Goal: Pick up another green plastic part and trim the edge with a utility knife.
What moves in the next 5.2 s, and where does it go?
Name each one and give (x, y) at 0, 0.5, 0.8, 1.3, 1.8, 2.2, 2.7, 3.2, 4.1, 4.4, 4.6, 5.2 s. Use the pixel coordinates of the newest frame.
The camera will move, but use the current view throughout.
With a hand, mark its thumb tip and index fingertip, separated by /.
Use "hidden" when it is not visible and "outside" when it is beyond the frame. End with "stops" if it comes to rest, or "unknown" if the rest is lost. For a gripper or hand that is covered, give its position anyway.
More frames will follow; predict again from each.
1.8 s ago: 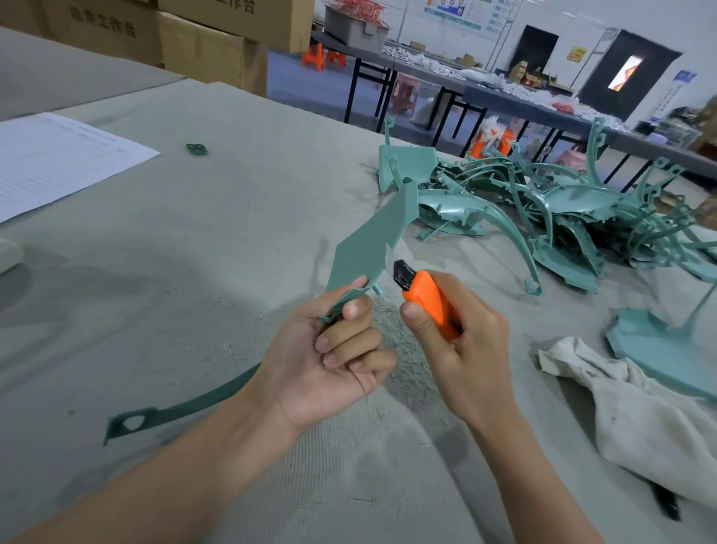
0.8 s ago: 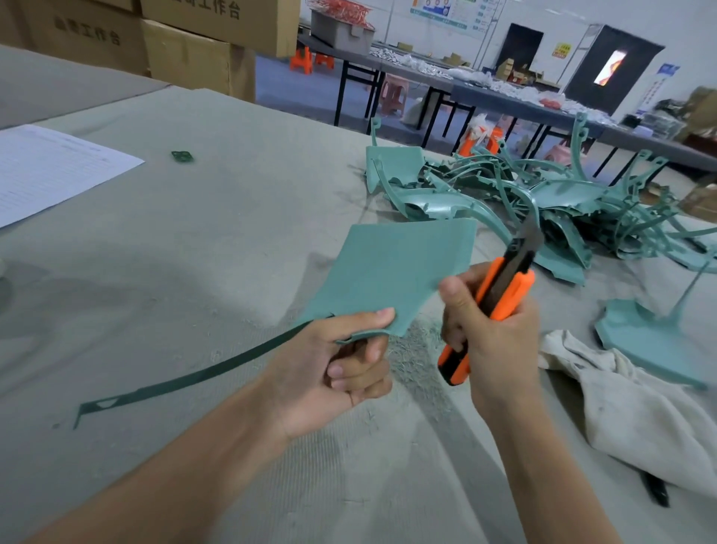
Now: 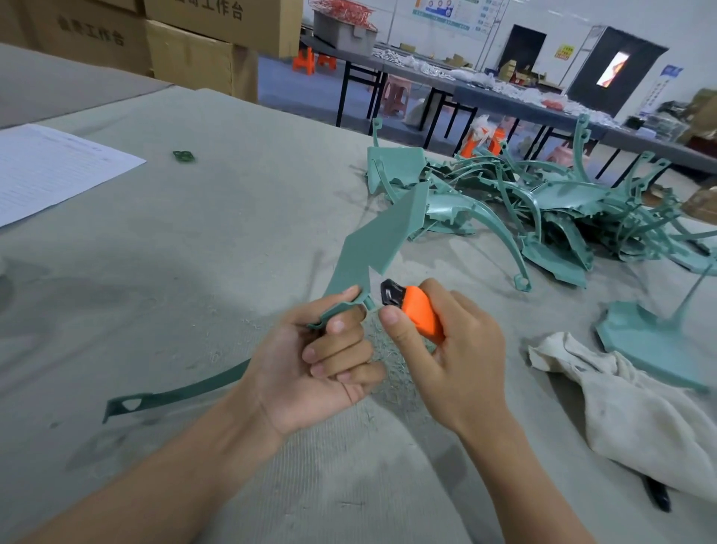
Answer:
green plastic panel with long curved arm: (364, 256) (366, 258) (370, 262) (384, 275) (384, 282) (382, 282) (398, 265) (313, 249) (407, 273) (375, 275) (360, 273) (327, 247)
orange and black utility knife: (420, 311) (432, 298) (446, 290) (519, 276) (508, 304) (507, 310) (509, 319) (440, 331) (464, 323) (461, 328) (447, 326) (377, 333)
left hand: (367, 297)/(342, 332) (373, 300)/(344, 333) (382, 302)/(350, 335) (393, 319)/(357, 355) (388, 326)/(347, 354) (383, 330)/(347, 362) (380, 288)/(388, 324) (371, 283)/(386, 265) (405, 391)/(400, 263) (352, 301)/(352, 231) (356, 291)/(361, 238) (307, 310)/(310, 229)
right hand: (387, 301)/(420, 329) (401, 282)/(430, 314) (420, 270)/(439, 295) (503, 247)/(473, 292) (458, 269)/(467, 284) (472, 265)/(473, 287) (457, 273)/(466, 296) (386, 302)/(391, 329) (416, 292)/(428, 328) (406, 302)/(424, 344) (400, 300)/(389, 323) (349, 320)/(375, 362)

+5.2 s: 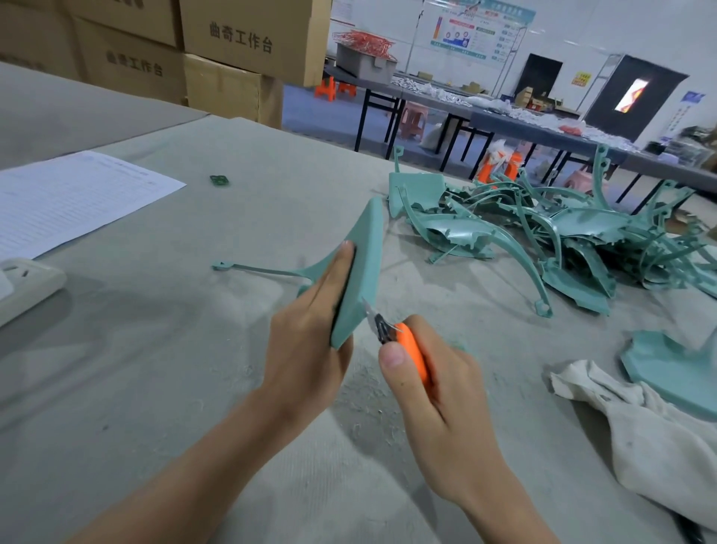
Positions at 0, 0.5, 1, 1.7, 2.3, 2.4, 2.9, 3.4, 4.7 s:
green plastic panel with long curved arm: (356, 269) (394, 296) (381, 284) (378, 283) (377, 280) (380, 280) (392, 293) (391, 294) (411, 321)
orange and black utility knife: (408, 351) (443, 313) (451, 323) (425, 336) (408, 361) (416, 347) (437, 333) (438, 334) (479, 292)
left hand: (336, 328)/(341, 252) (375, 336)/(377, 280) (363, 322)/(368, 266) (361, 318)/(366, 261) (368, 312)/(365, 261) (367, 315)/(368, 261) (370, 324)/(380, 270) (368, 331)/(382, 273) (385, 344)/(405, 296)
right hand: (383, 338)/(404, 379) (427, 298)/(426, 342) (436, 311)/(426, 352) (408, 323)/(421, 369) (393, 341)/(409, 383) (396, 333)/(413, 372) (419, 322)/(433, 368) (421, 315)/(432, 363) (465, 277)/(466, 326)

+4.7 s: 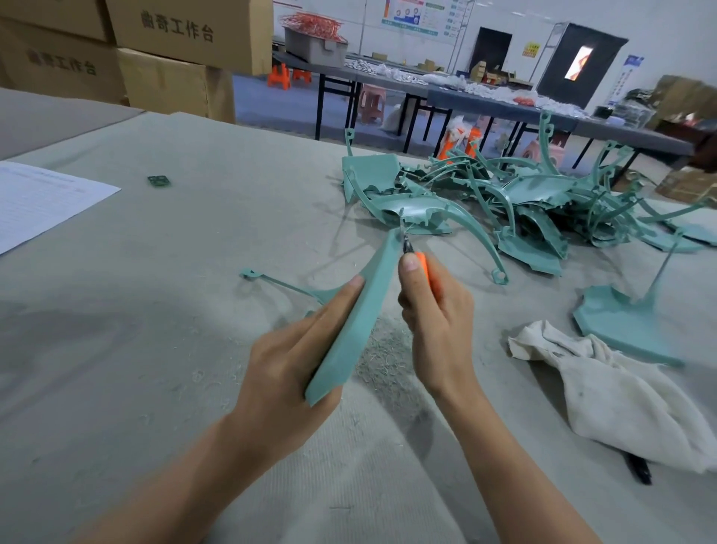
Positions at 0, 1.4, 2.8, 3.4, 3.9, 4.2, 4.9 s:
green plastic panel with long curved arm: (358, 305) (364, 308) (367, 315) (396, 265) (313, 236) (327, 239) (356, 256)
orange and black utility knife: (419, 267) (447, 305) (464, 315) (463, 302) (373, 300) (358, 320) (395, 285)
left hand: (336, 331)/(348, 280) (366, 327)/(362, 283) (355, 324)/(381, 295) (377, 364)/(372, 266) (304, 282)/(310, 283) (312, 315)/(306, 305) (334, 333)/(346, 273)
right hand: (403, 254)/(411, 303) (415, 274)/(426, 293) (472, 245)/(446, 296) (408, 271)/(423, 295) (363, 293)/(350, 325) (326, 311)/(363, 350) (373, 269)/(392, 323)

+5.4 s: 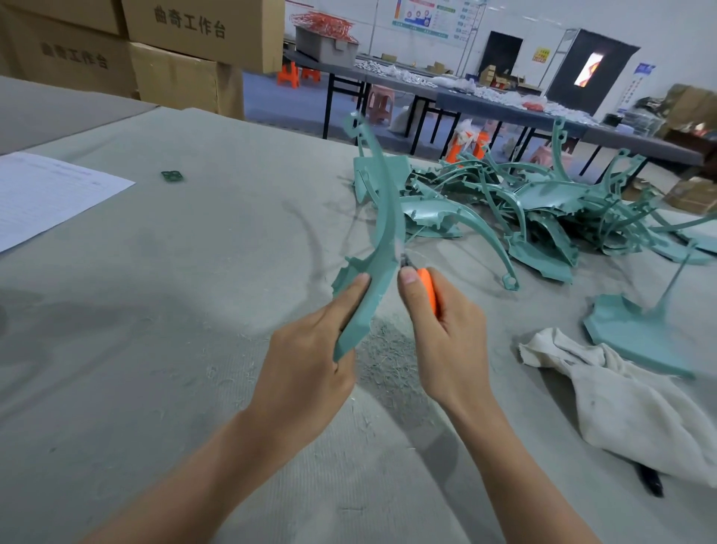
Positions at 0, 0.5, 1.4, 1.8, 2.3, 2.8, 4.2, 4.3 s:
green plastic panel with long curved arm: (379, 266) (378, 265) (369, 267) (379, 276) (382, 270) (343, 248) (373, 262) (374, 263)
orange and black utility knife: (426, 289) (463, 313) (463, 320) (433, 330) (468, 319) (380, 330) (420, 294) (420, 295)
left hand: (345, 354)/(364, 287) (326, 346)/(353, 271) (301, 343)/(339, 278) (314, 350)/(355, 286) (319, 348)/(353, 277) (317, 313)/(330, 264) (342, 341)/(363, 281) (344, 341)/(363, 280)
right hand: (409, 266)/(419, 317) (439, 262)/(428, 306) (421, 306)/(415, 284) (381, 312)/(402, 329) (460, 250)/(424, 295) (351, 317)/(385, 360) (401, 273)/(413, 325) (399, 274)/(411, 326)

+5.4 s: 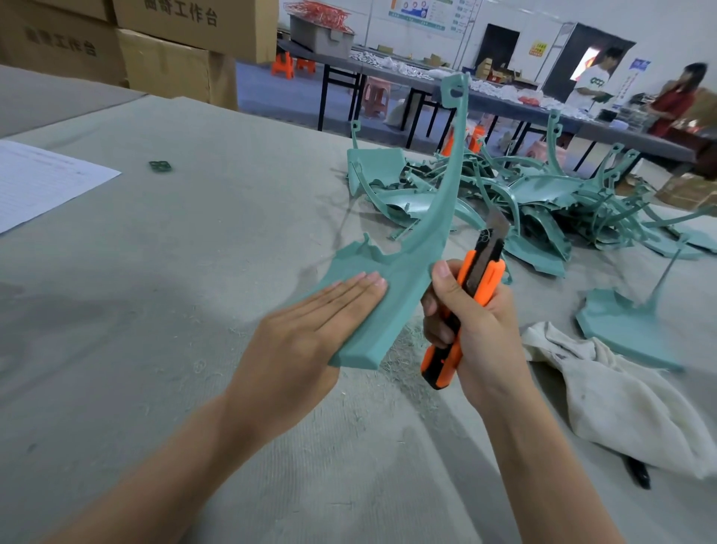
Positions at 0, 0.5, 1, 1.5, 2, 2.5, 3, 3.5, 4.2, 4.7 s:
green plastic panel with long curved arm: (399, 280) (400, 282) (337, 342) (306, 331) (316, 351) (320, 357) (323, 361) (335, 374) (359, 420) (369, 427)
orange and black utility knife: (467, 303) (473, 302) (413, 320) (375, 312) (382, 313) (384, 309) (386, 304) (407, 294) (461, 295) (509, 294)
left hand: (326, 333)/(371, 279) (360, 352)/(387, 280) (332, 269)/(347, 295) (304, 244)/(295, 306) (323, 256)/(314, 328) (332, 261)/(316, 334) (340, 267)/(325, 337) (360, 284)/(343, 360) (400, 346)/(360, 400) (419, 362)/(364, 406)
right hand: (429, 264)/(432, 293) (424, 281)/(431, 292) (351, 327)/(377, 342) (362, 300)/(364, 349) (357, 302)/(392, 347) (361, 296)/(394, 345) (365, 290)/(394, 340) (386, 283)/(415, 333) (450, 255)/(460, 311) (512, 227)/(493, 283)

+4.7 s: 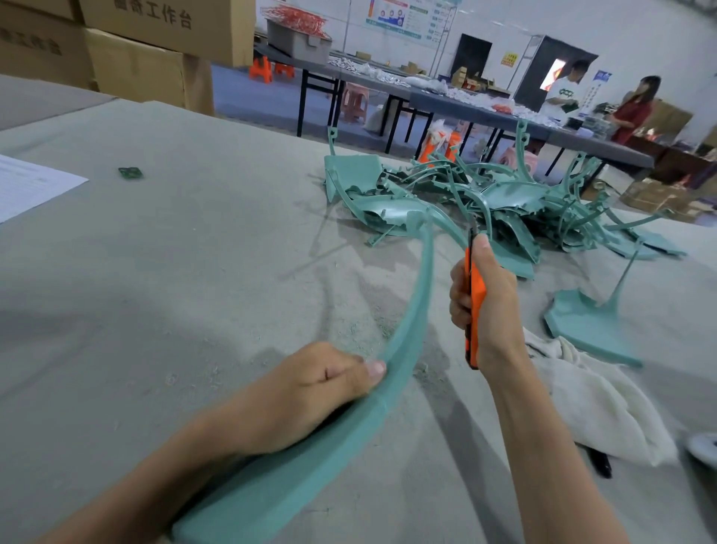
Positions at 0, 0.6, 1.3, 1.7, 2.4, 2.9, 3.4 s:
green plastic panel with long curved arm: (342, 432) (311, 386) (303, 395) (296, 389) (341, 452) (323, 413) (339, 243)
orange and black utility knife: (476, 297) (379, 335) (414, 321) (398, 324) (482, 292) (426, 314) (489, 309)
left hand: (389, 366)/(337, 411) (320, 298)/(284, 349) (330, 313)/(345, 326) (341, 305)/(328, 351) (387, 392)/(333, 416) (366, 341)/(359, 339) (352, 361)/(358, 322)
right hand: (478, 233)/(462, 288) (333, 316)/(363, 345) (365, 297)/(362, 272) (349, 312)/(350, 302) (453, 248)/(460, 273) (378, 291)/(376, 307) (478, 251)/(459, 260)

